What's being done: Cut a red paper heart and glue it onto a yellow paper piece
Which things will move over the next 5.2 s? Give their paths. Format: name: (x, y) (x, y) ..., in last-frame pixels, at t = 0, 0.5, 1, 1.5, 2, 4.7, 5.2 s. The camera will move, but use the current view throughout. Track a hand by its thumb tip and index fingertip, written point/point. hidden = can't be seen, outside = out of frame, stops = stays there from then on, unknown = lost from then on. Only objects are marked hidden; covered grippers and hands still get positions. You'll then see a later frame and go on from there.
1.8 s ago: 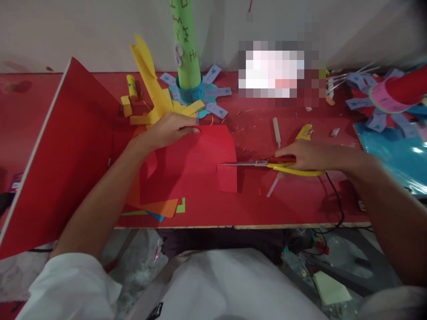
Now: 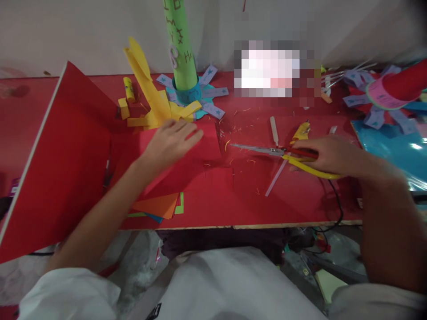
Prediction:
yellow and red handled scissors: (282, 154) (254, 133) (230, 137) (243, 154) stops
large red paper sheet: (183, 164) (187, 151) stops
small red paper piece: (213, 186) (222, 184) (251, 182) (259, 132) (274, 122) (260, 129) (259, 129)
left hand: (196, 137)/(201, 138) (226, 182)/(227, 165) (242, 164)/(247, 174) (250, 124)/(248, 115) (262, 118)/(256, 120) (247, 130)/(250, 127) (246, 134)/(247, 131)
right hand: (289, 159)/(289, 155) (245, 145)/(269, 147) (235, 154)/(238, 152) (255, 140)/(257, 125) (266, 124)/(265, 127) unknown

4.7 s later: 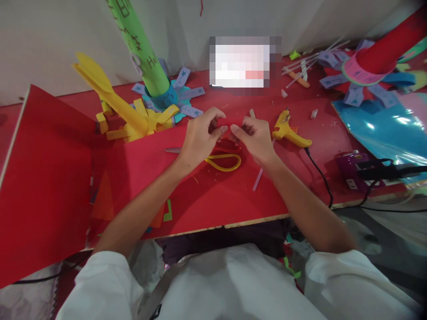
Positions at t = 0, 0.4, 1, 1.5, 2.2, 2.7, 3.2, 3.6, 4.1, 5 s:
yellow and red handled scissors: (210, 157) (210, 157) (210, 157) (210, 157) (210, 157) (210, 157) (203, 151) (209, 149) (226, 96) (241, 111)
small red paper piece: (228, 127) (226, 128) (229, 127) (231, 128) (229, 129) (223, 129) (194, 103) (178, 79) (42, 2) (221, 130)
left hand: (223, 129)/(224, 125) (222, 133)/(222, 130) (228, 138)/(219, 139) (227, 128)/(227, 131) (222, 128)/(224, 135) (215, 119)/(215, 124) (195, 98)/(188, 104) (171, 82)/(164, 86) outside/(93, 28) (215, 135)/(222, 126)

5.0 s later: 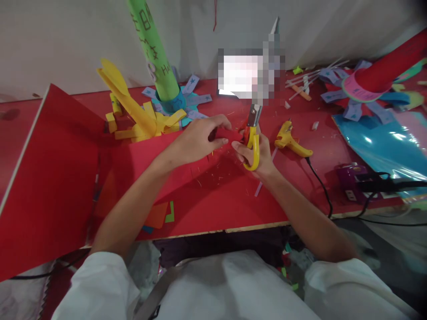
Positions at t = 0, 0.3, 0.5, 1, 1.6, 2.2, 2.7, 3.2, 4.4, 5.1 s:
yellow and red handled scissors: (254, 120) (263, 118) (260, 119) (246, 127) (231, 138) (231, 137) (232, 139) (232, 138) (229, 139) (229, 141)
small red paper piece: (228, 136) (231, 138) (232, 141) (212, 95) (202, 87) (198, 80) (203, 83) (207, 89) stops
left hand: (222, 140)/(229, 132) (221, 144)/(219, 143) (227, 143)/(217, 146) (213, 99)/(205, 105) (208, 84)/(194, 98) (206, 82)/(195, 93) (206, 85)/(201, 97) (211, 91)/(202, 102) (212, 90)/(206, 104) (212, 95)/(204, 105)
right hand: (229, 141)/(242, 137) (234, 137)/(245, 138) (233, 137)/(244, 137) (244, 141)/(236, 152) (230, 154)/(228, 158) (228, 154)/(231, 157) (232, 157)/(226, 162) stops

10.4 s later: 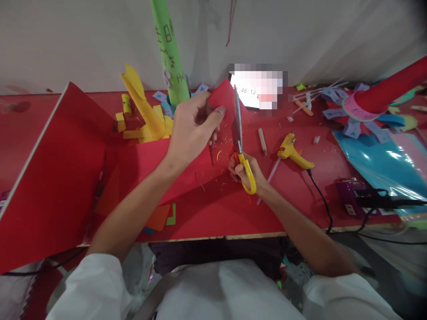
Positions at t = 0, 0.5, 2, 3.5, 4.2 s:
small red paper piece: (225, 100) (226, 100) (228, 106) (227, 111) (228, 112)

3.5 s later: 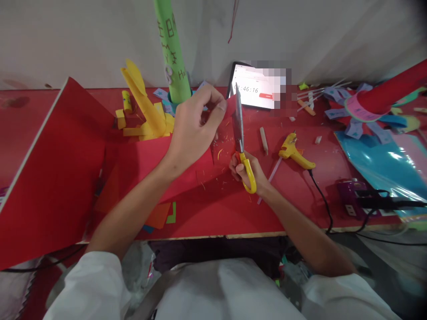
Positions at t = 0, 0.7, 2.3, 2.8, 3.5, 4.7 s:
small red paper piece: (230, 108) (231, 110) (225, 94) (224, 104) stops
left hand: (236, 99)/(221, 117) (231, 104)/(223, 118) (236, 96)/(215, 102) (235, 99)/(216, 107) (238, 101)/(221, 109) (229, 104)/(223, 111)

